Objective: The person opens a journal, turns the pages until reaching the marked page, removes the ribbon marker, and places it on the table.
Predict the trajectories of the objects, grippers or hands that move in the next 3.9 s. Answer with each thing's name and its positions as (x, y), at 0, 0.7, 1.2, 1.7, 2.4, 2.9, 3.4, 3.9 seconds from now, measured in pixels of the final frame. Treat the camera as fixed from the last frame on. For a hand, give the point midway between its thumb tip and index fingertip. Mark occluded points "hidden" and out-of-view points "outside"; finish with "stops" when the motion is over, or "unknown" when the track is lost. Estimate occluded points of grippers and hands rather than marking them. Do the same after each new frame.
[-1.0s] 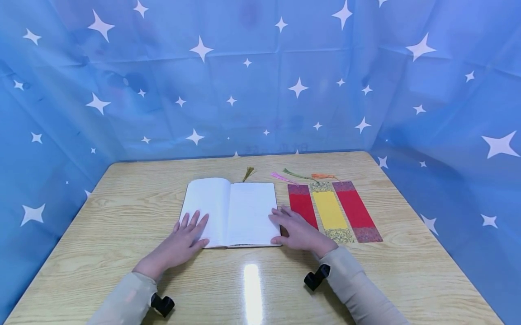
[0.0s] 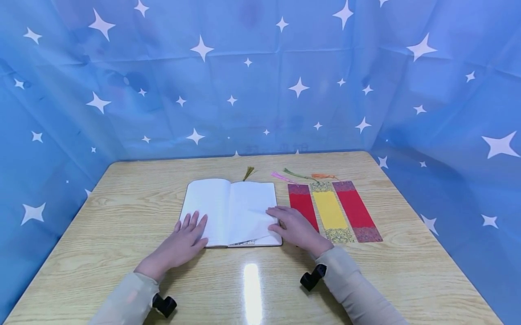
left hand: (213, 228) (220, 227) (223, 227) (224, 224) (213, 215) (206, 215) (214, 223) (213, 225)
right hand: (274, 221) (261, 217) (256, 215) (257, 213) (263, 208) (261, 213) stops

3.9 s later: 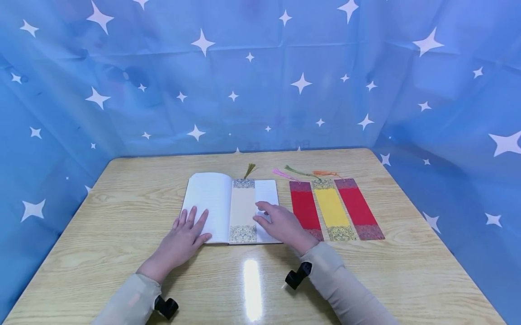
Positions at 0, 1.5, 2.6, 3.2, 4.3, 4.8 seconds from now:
cream bookmark with olive tassel: (243, 209) (242, 210) (248, 206) (264, 198) (301, 181) (318, 180)
right hand: (261, 211) (257, 212) (263, 203) (279, 194) (317, 177) (334, 178)

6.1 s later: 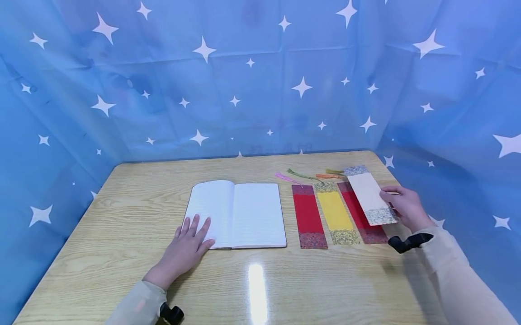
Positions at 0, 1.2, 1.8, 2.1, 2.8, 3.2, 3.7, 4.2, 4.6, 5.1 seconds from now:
gray-covered journal: (234, 215) (234, 215) (234, 215) (234, 215) (232, 215) (233, 215) (233, 214) (237, 213) (251, 213) (257, 211)
cream bookmark with olive tassel: (369, 194) (386, 206) (383, 209) (385, 209) (378, 199) stops
right hand: (386, 190) (405, 204) (404, 209) (402, 205) (381, 198) (371, 198) (367, 199) (361, 201) (346, 203) (336, 207)

